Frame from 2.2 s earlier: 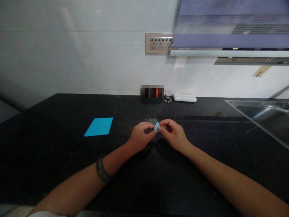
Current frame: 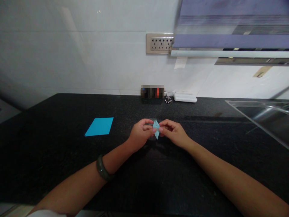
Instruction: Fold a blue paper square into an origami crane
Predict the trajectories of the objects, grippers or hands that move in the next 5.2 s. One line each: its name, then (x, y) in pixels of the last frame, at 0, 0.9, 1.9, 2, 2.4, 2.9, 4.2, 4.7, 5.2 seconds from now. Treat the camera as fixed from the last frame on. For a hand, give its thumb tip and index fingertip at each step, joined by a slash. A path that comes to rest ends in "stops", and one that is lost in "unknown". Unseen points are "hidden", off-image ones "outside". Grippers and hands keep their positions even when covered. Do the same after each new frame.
light blue origami crane: (156, 128) (157, 128) (157, 129) (157, 129) (157, 129) (156, 127) (158, 117) (157, 116) (156, 119)
left hand: (157, 130)/(154, 124) (158, 130)/(157, 131) (158, 130)/(159, 135) (158, 129)/(158, 135) (158, 130)/(157, 134) (155, 128)/(156, 131) (157, 114)/(158, 118) (156, 114)/(158, 116) (157, 115)/(158, 119)
right hand: (160, 130)/(158, 127) (160, 130)/(158, 130) (159, 128)/(160, 132) (159, 129)/(160, 133) (158, 129)/(160, 134) (157, 129)/(159, 133) (159, 118)/(160, 116) (159, 119)/(159, 120) (160, 117)/(159, 117)

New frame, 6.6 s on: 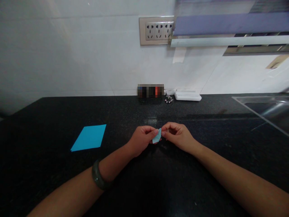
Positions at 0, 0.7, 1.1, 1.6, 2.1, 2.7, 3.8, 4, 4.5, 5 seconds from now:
left hand: (160, 131)/(161, 135) (160, 133)/(161, 136) (161, 136)/(162, 138) (162, 139)/(162, 138) (161, 135)/(161, 135) (161, 135)/(162, 135) (160, 133)/(161, 134) stops

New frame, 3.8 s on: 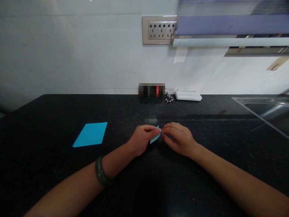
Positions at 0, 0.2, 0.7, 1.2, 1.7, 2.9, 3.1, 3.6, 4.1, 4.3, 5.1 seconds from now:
right hand: (165, 136)/(161, 135) (165, 136)/(161, 135) (166, 136)/(162, 136) (162, 131)/(162, 134) (161, 134)/(162, 136) (162, 132)/(162, 136) (161, 132)/(162, 137) (161, 132)/(162, 136) (164, 128)/(163, 133) (163, 129)/(161, 134) (162, 131)/(161, 135)

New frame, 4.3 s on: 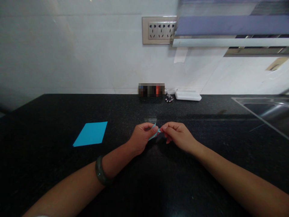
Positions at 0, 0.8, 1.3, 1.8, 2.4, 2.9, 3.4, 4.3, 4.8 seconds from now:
light blue origami crane: (155, 133) (156, 133) (157, 131) (159, 125) (162, 132) (162, 129) (163, 129) (164, 128) (163, 121)
left hand: (159, 128)/(159, 131) (159, 129)/(159, 130) (159, 127)/(158, 123) (160, 128)/(158, 133) (161, 133)/(160, 138) (160, 131)/(160, 135) (159, 130)/(159, 135) (159, 130)/(159, 135) (152, 122)/(152, 127)
right hand: (163, 129)/(161, 133) (162, 130)/(161, 134) (163, 128)/(163, 130) (169, 123)/(166, 118) (165, 130)/(164, 135) (165, 130)/(165, 133) (166, 130)/(167, 133) (167, 128)/(168, 132) (172, 121)/(173, 126)

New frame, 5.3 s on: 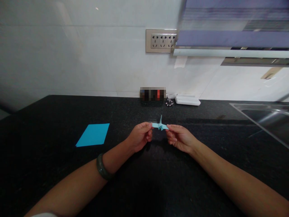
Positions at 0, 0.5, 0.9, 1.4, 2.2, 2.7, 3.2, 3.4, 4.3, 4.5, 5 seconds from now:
light blue origami crane: (160, 126) (158, 126) (158, 133) (172, 119) (184, 115) (187, 117) stops
blue paper square: (93, 135) (93, 135) (93, 135) (93, 135) (93, 135) (93, 135) (93, 135) (93, 135) (100, 134) stops
left hand: (152, 124)/(153, 128) (150, 123)/(150, 127) (151, 128)/(148, 132) (149, 124)/(154, 131) (152, 125)/(155, 132) (157, 132)/(158, 138) (97, 133)/(97, 131) (88, 140)/(89, 130) (96, 146)/(91, 144) (97, 147)/(92, 146) (98, 146)/(91, 144)
right hand: (168, 126)/(168, 131) (168, 124)/(169, 132) (170, 127)/(166, 122) (179, 115)/(180, 119) (190, 113)/(193, 117) (163, 137)/(168, 142) (162, 141)/(169, 148) stops

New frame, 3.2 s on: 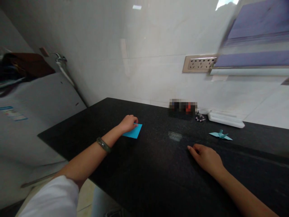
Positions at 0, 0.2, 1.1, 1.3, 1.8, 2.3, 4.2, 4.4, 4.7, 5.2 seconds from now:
blue paper square: (133, 131) (133, 131) (137, 129) (137, 129) (138, 129) (138, 128) (135, 130) (135, 129) (135, 129) (136, 117)
left hand: (140, 127)/(140, 125) (133, 129)/(134, 123) (138, 135)/(135, 133) (138, 136)/(135, 135) (138, 136)/(134, 133) (138, 136)/(135, 134) (133, 136)/(131, 138) (134, 135)/(130, 137) (134, 136)/(129, 136) (133, 119)/(133, 118)

